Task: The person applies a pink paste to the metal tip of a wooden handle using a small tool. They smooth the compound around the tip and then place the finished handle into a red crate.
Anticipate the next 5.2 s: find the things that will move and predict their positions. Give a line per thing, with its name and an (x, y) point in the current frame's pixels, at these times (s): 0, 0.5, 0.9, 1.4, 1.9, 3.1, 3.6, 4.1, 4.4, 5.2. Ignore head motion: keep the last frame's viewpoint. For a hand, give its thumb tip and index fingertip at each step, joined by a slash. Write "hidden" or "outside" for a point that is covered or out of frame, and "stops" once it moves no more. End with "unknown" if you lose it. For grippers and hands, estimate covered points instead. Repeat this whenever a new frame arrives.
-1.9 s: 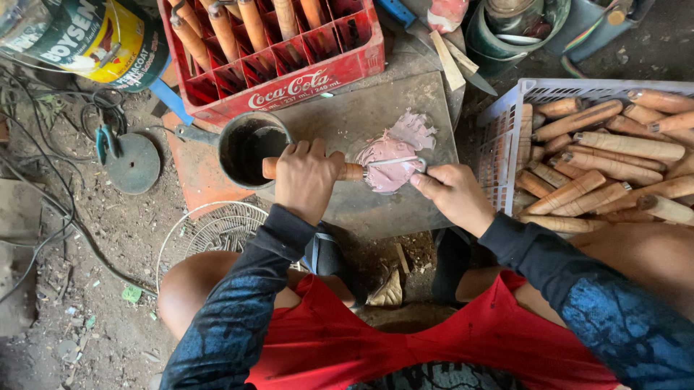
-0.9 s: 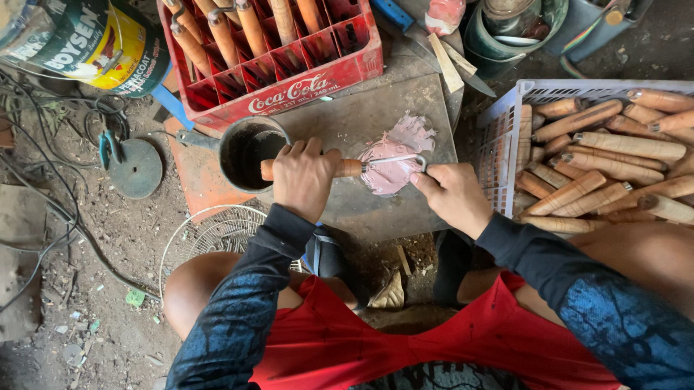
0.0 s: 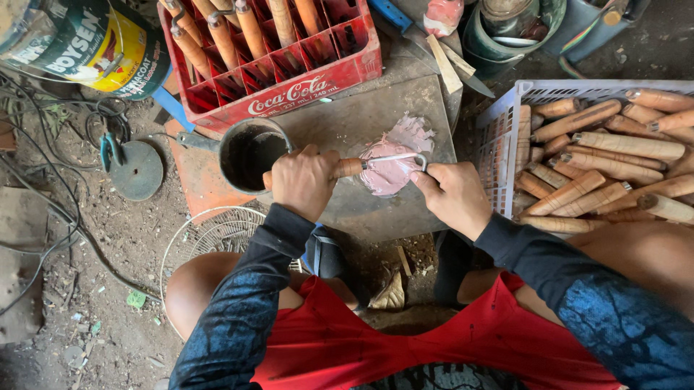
wooden handle with metal hook: (338, 169) (341, 171) (349, 176) (363, 187) (366, 174) (368, 174) (374, 169) (379, 166) (384, 167) (384, 169)
left hand: (332, 174)/(329, 169) (338, 178)/(334, 170) (350, 185)/(345, 178) (367, 207)/(354, 201) (368, 179)/(352, 194) (380, 188)/(361, 182) (380, 185)/(363, 171) (386, 182)/(367, 176) (390, 184)/(374, 181) (391, 184)/(371, 183)
right hand: (412, 174)/(433, 187) (412, 178)/(427, 187) (411, 185)/(427, 198) (404, 193)/(418, 200) (404, 177)/(408, 182) (397, 179)/(401, 174) (399, 164)/(401, 137) (410, 184)/(389, 167) (410, 184)/(397, 165) (412, 182)/(397, 160)

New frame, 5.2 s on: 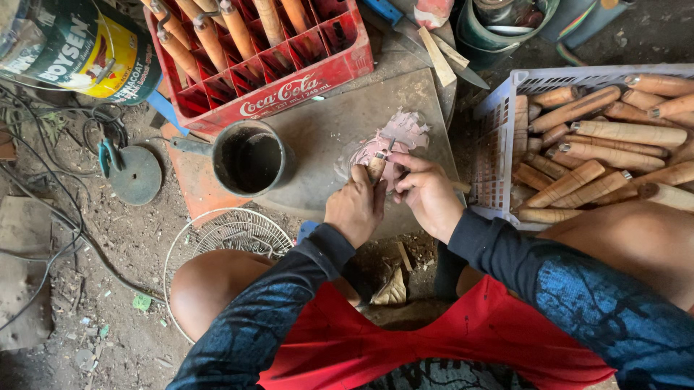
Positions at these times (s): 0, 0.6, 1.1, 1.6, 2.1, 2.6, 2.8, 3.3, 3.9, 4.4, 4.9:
wooden handle with metal hook: (376, 168) (374, 169) (371, 168) (373, 166) (371, 165) (370, 164) (362, 157) (359, 153) (359, 156) stops
left hand: (384, 183)/(364, 182) (379, 187)/(358, 174) (373, 182)/(360, 171) (375, 184)/(379, 157) (372, 185)/(374, 161) (370, 184)/(373, 158) (362, 173)/(352, 155) (360, 172)/(348, 150) (360, 174)/(347, 151) stops
right hand: (404, 181)/(389, 158) (405, 180)/(389, 158) (405, 180)/(390, 160) (409, 176)/(392, 160) (410, 174)/(391, 156) (426, 155)/(407, 140) (443, 144)/(430, 124) (453, 137)/(432, 122) (452, 159)/(426, 125) (456, 148)/(432, 126) (457, 155)/(438, 124)

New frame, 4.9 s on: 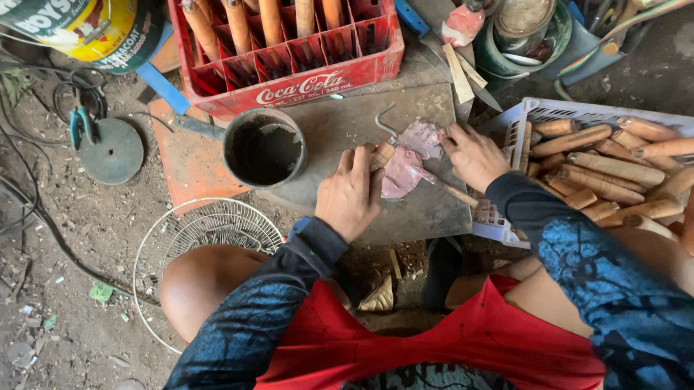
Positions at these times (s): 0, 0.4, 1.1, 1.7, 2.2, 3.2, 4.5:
wooden handle with metal hook: (382, 155) (379, 153) (386, 149) (369, 189) (389, 212) (404, 221) (361, 193)
left hand: (380, 175)/(370, 150) (378, 172)/(369, 149) (381, 169)/(376, 147) (396, 207)/(384, 208) (412, 225)/(403, 222) (417, 254)/(419, 234) (391, 192)/(384, 193)
right hand: (460, 165)/(446, 133) (463, 157)/(455, 143) (489, 137)/(470, 121) (463, 179)/(474, 128) (420, 202)/(418, 150) (442, 205)/(429, 180) (441, 195)/(442, 166)

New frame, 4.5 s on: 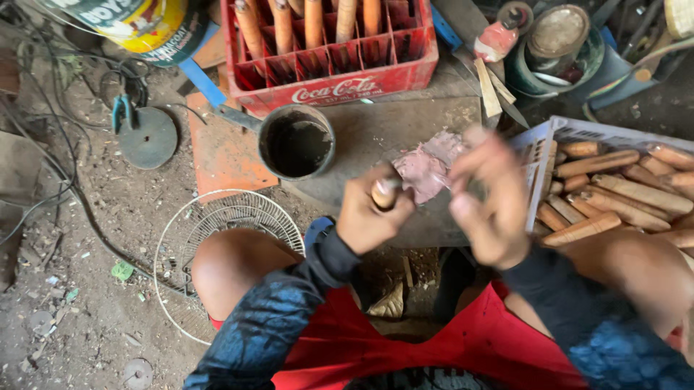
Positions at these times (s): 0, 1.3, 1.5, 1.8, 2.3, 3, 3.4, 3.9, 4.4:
wooden handle with metal hook: (383, 193) (242, 122) (261, 133) (324, 166) (383, 182) (390, 193) (392, 192) (392, 197) (393, 200)
left hand: (412, 194)/(405, 194) (273, 122)/(256, 105) (292, 141)/(270, 113) (350, 168)/(339, 151) (397, 190)/(400, 178) (407, 203)/(409, 183) (404, 204)/(409, 189) (408, 210)/(413, 196) (411, 216)/(412, 208)
right hand: (463, 198)/(465, 171) (305, 148)/(292, 138) (342, 170)/(319, 152) (398, 292)/(365, 270) (424, 234)/(405, 197) (431, 218)/(408, 186) (433, 213)/(413, 180) (434, 222)/(406, 195) (448, 215)/(425, 186)

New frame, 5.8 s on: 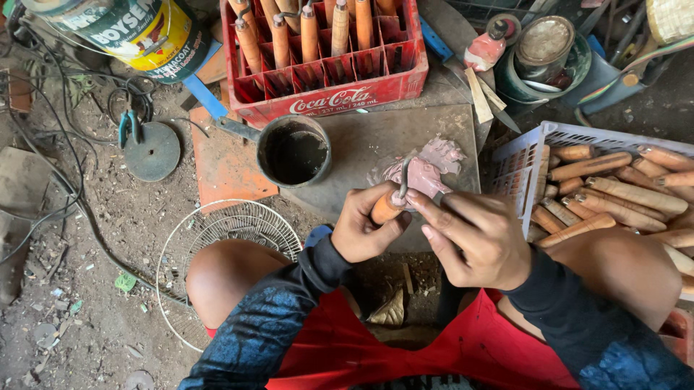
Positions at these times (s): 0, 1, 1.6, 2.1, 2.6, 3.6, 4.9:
wooden handle with metal hook: (388, 206) (397, 186) (396, 186) (395, 187) (395, 189) (397, 194) (390, 209)
left hand: (408, 218)/(410, 206) (411, 199)/(404, 173) (414, 199)/(404, 170) (414, 200)/(404, 171) (416, 203)/(405, 174) (414, 209)/(414, 178) (416, 222)/(413, 221)
right hand: (431, 224)/(411, 193) (425, 223)/(428, 164) (422, 225)/(426, 163) (421, 226)/(419, 170) (426, 221)/(418, 175) (437, 216)/(414, 187) (447, 224)/(420, 191)

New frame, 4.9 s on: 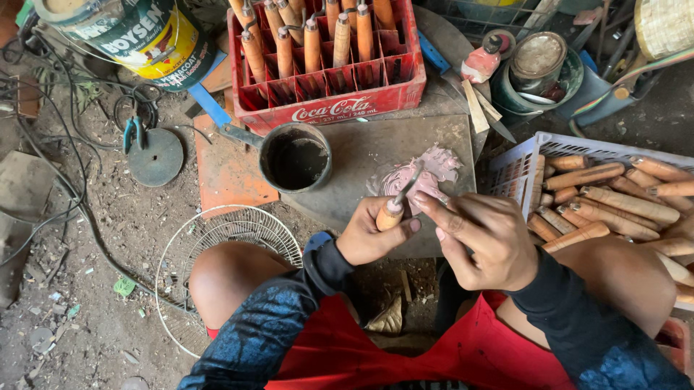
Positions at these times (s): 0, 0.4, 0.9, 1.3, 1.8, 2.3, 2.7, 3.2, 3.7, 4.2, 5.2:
wooden handle with metal hook: (390, 213) (389, 214) (391, 215) (393, 217) (377, 180) outside (387, 33) (380, 25) (380, 25) (380, 25) hidden
bare metal hook: hidden hidden hidden hidden hidden hidden hidden hidden hidden (385, 161) (393, 191)
left hand: (416, 227)/(413, 226) (413, 222)/(418, 214) (415, 224)/(413, 223) (416, 224)/(410, 224) (381, 193)/(383, 156) (394, 8)/outside (395, 43)/(381, 25) (393, 35)/(376, 35) (393, 36)/(378, 44) (411, 162)/(414, 161) (405, 196)/(390, 192)
right hand: (445, 227)/(419, 194) (431, 237)/(403, 205) (427, 242)/(399, 206) (434, 236)/(401, 204) (484, 191)/(484, 146) (481, 186)/(473, 151) (475, 181)/(464, 149) (466, 190)/(455, 158) (462, 195)/(451, 161) (472, 157)/(465, 132) (557, 150)/(577, 135)

